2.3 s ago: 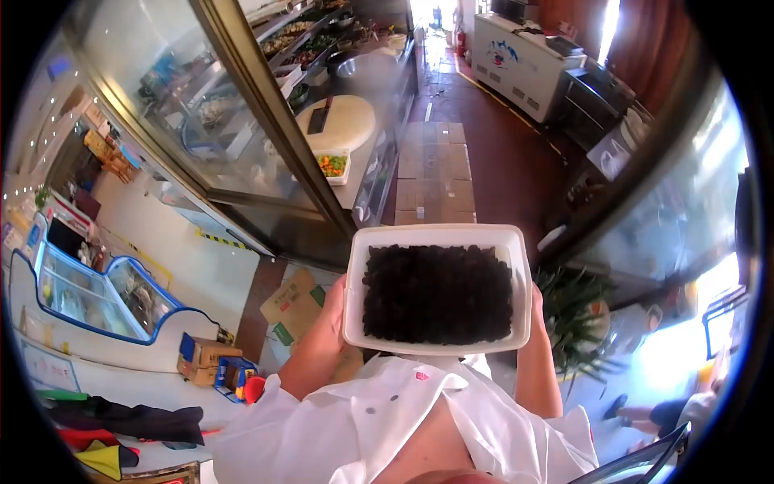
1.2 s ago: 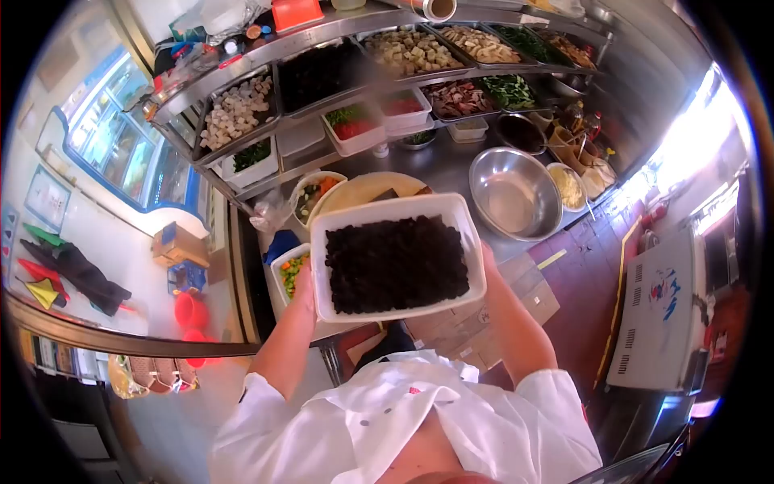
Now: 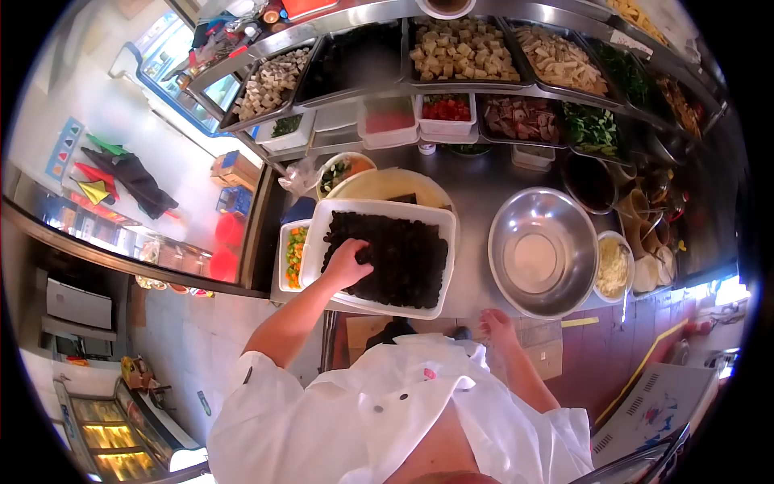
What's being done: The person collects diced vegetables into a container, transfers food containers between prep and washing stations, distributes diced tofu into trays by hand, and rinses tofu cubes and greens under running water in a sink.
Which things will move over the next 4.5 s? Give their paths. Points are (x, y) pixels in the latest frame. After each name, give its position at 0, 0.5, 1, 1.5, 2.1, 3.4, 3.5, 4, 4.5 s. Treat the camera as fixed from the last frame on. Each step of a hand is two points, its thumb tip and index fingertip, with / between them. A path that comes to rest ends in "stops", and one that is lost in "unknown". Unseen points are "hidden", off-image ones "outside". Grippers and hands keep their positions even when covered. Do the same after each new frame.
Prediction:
handful of black fungus: (364, 254) (323, 119) hidden hidden hidden hidden hidden hidden hidden
left hand: (369, 264)/(369, 247) (329, 133)/(326, 113) (360, 35)/(358, 21) (385, 20)/(382, 11) (385, 43)/(387, 37) (403, 39)/(403, 30) (390, 43)/(392, 37) (321, 214)/(313, 200) (317, 241)/(317, 237)
right hand: (486, 310)/(483, 312) (476, 318)/(474, 319) (462, 368)/(458, 371) (462, 354)/(458, 355) (470, 351)/(465, 352) (479, 348)/(477, 349) (479, 336)/(477, 337) (438, 268)/(452, 267) (462, 266)/(467, 262)

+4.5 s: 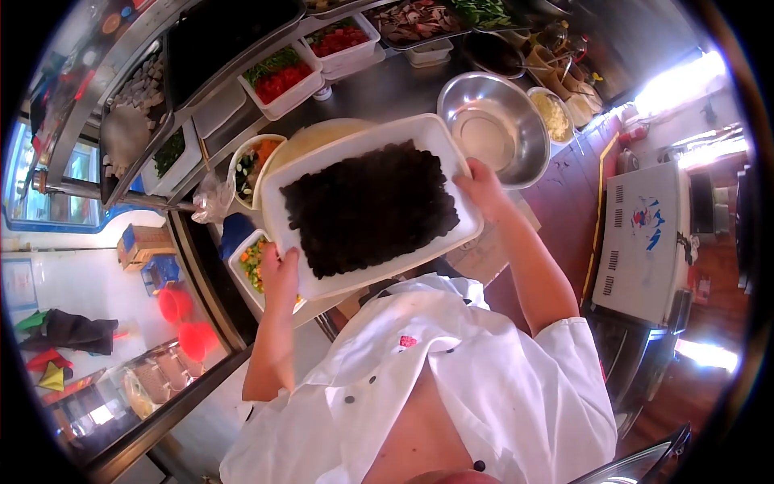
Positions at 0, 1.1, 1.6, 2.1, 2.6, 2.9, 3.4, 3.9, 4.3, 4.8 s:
white tub of black fungus: (370, 207) (621, 303) (598, 396) (552, 454) (561, 460) hidden hidden hidden hidden hidden
white tub of diced tofu: hidden hidden hidden hidden hidden (361, 213) (361, 213) (388, 218) (393, 219) (377, 204)
cleaver with wooden handle: (333, 156) (333, 156) (333, 156) (333, 156) (333, 156) (333, 156) (333, 156) (333, 156) (333, 156) (311, 155)
left hand: (295, 249)/(290, 245) (610, 256)/(613, 241) (620, 355)/(617, 358) (580, 435)/(580, 432) (588, 374)/(587, 369) (548, 312)/(543, 307) (423, 253)/(415, 253) (416, 260)/(403, 255) (400, 285)/(391, 278) (358, 271)/(356, 262)
right hand: (456, 179)/(455, 174) (626, 333)/(626, 329) (570, 431)/(568, 431) (514, 467)/(513, 467) (552, 467)/(550, 472) (602, 380)/(605, 377) (566, 268)/(563, 259) (526, 169)/(519, 167) (421, 136)/(414, 126) (361, 125)/(352, 112)

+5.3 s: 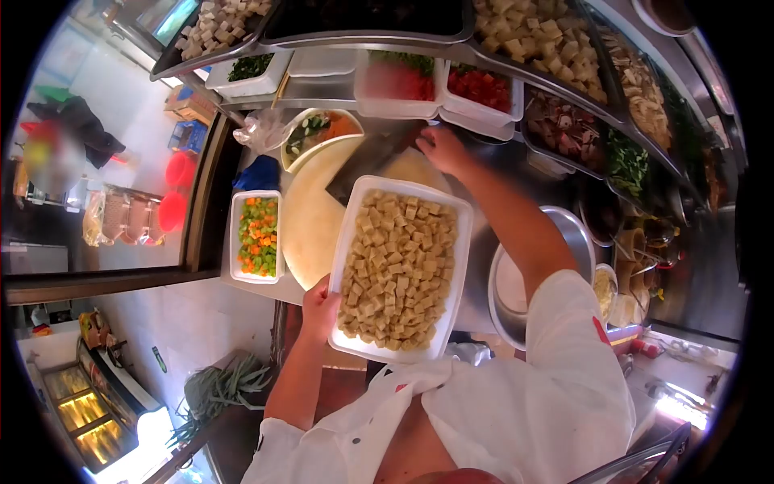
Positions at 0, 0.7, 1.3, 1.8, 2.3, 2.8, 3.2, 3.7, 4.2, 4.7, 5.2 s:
white tub of diced tofu: (397, 269) (421, 243) stops
metal tray of diced tofu: (538, 42) (538, 42) (547, 57) (519, 269) (280, 322) (306, 242) (307, 231) stops
cleaver with wooden handle: (365, 163) (346, 171) (346, 171) (346, 171) hidden hidden hidden hidden hidden hidden hidden
handful of tofu cubes: hidden hidden hidden hidden hidden hidden hidden (429, 256) (424, 241) (303, 218) hidden
left hand: (338, 295)/(343, 277) (360, 266)/(360, 256) (316, 336)/(315, 334) (443, 439)/(447, 415) (282, 399)/(283, 397) (272, 300)/(277, 302) (341, 338)/(344, 322) (426, 246)/(399, 241) (417, 245)/(412, 235) (286, 203)/(289, 195) (291, 259)/(285, 233)
right hand: (421, 142)/(425, 133) (623, 181)/(596, 169) (621, 150)/(606, 141) (577, 368)/(571, 354) (418, 405)/(411, 391) (421, 345)/(422, 333) (446, 284)/(458, 268) (456, 238)/(453, 232) (448, 249)/(441, 238) (322, 210)/(328, 210) (308, 265)/(320, 256)

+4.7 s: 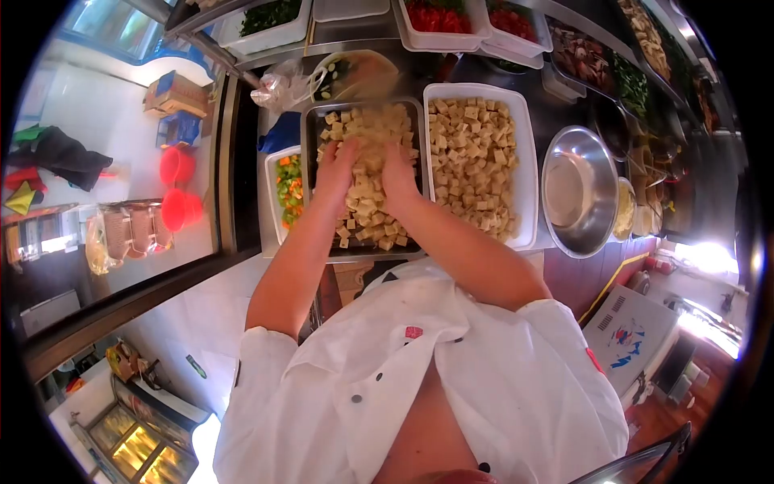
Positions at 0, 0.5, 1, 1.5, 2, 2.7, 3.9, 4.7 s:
left hand: (354, 142)/(346, 138) (361, 203)/(351, 176) (396, 218)/(387, 188) (370, 205)/(368, 176) (346, 231)/(331, 206) (341, 191)/(334, 171) (354, 223)/(346, 202) (353, 229)/(346, 213)
right hand: (391, 144)/(389, 147) (396, 200)/(396, 191) (482, 209)/(496, 180) (480, 228)/(482, 202) (456, 203)/(460, 183) (355, 202)/(360, 169) (367, 205)/(356, 187) (470, 233)/(475, 200)

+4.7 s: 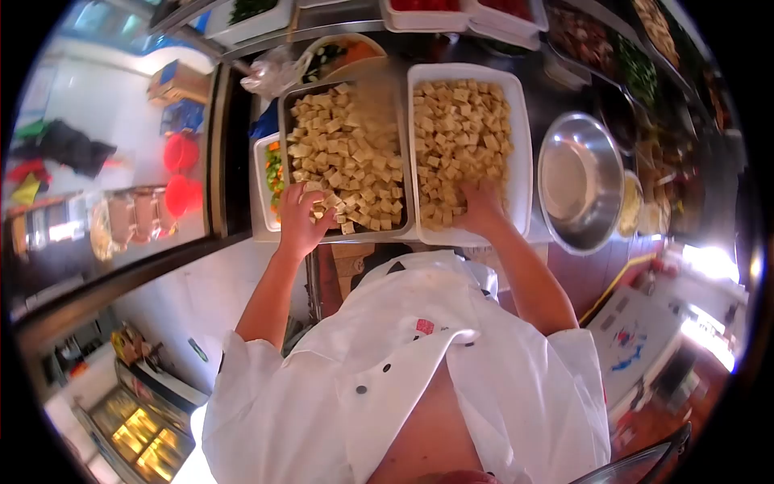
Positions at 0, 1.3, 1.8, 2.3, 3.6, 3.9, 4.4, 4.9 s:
left hand: (332, 213)/(324, 197) (298, 198)/(285, 184) (288, 192)/(273, 178) (295, 172)/(287, 158) (484, 146)/(485, 116) (475, 145)/(475, 128) (458, 134)/(454, 132) (458, 143)/(459, 138)
right hand: (458, 221)/(464, 186) (332, 141)/(335, 122) (299, 136)/(294, 117) (340, 184)/(327, 175) (519, 228)/(521, 217) (555, 219)/(553, 212) (526, 205)/(522, 197) (506, 202)/(506, 194)

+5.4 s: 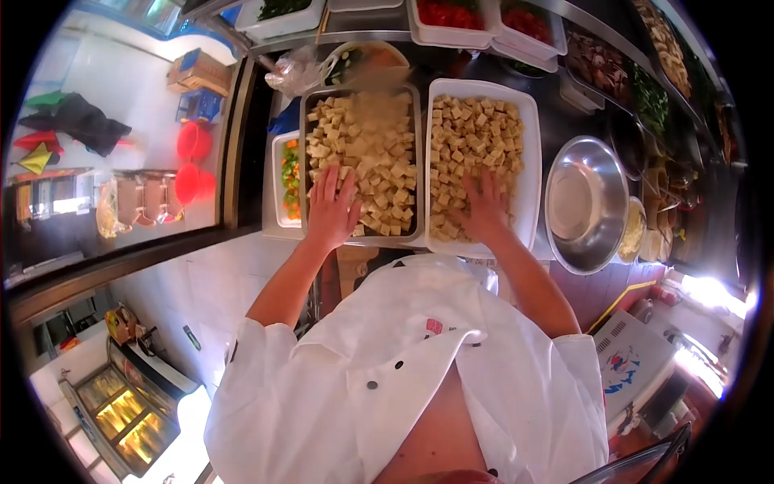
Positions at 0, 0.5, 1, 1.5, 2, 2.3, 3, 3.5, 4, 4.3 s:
metal tray of diced tofu: (362, 163) (362, 163) (362, 163) (362, 163) (362, 163) (354, 168) (347, 241) (498, 251) (611, 55) outside
left hand: (358, 200)/(352, 171) (357, 134)/(349, 113) (383, 126)/(388, 113) (343, 160)/(341, 146) (327, 236)/(333, 239) (322, 231)/(326, 229) (317, 327)/(319, 324) (409, 372)/(402, 387) (596, 139)/(591, 159) (591, 14)/(587, 20)
right hand: (456, 210)/(469, 173) (476, 221)/(486, 195) (487, 225)/(497, 203) (503, 230)/(514, 209) (501, 221)/(509, 201) (481, 228)/(487, 207) (506, 245)/(510, 227) (546, 281)/(552, 267) (558, 304)/(562, 294) (556, 324)/(558, 316)

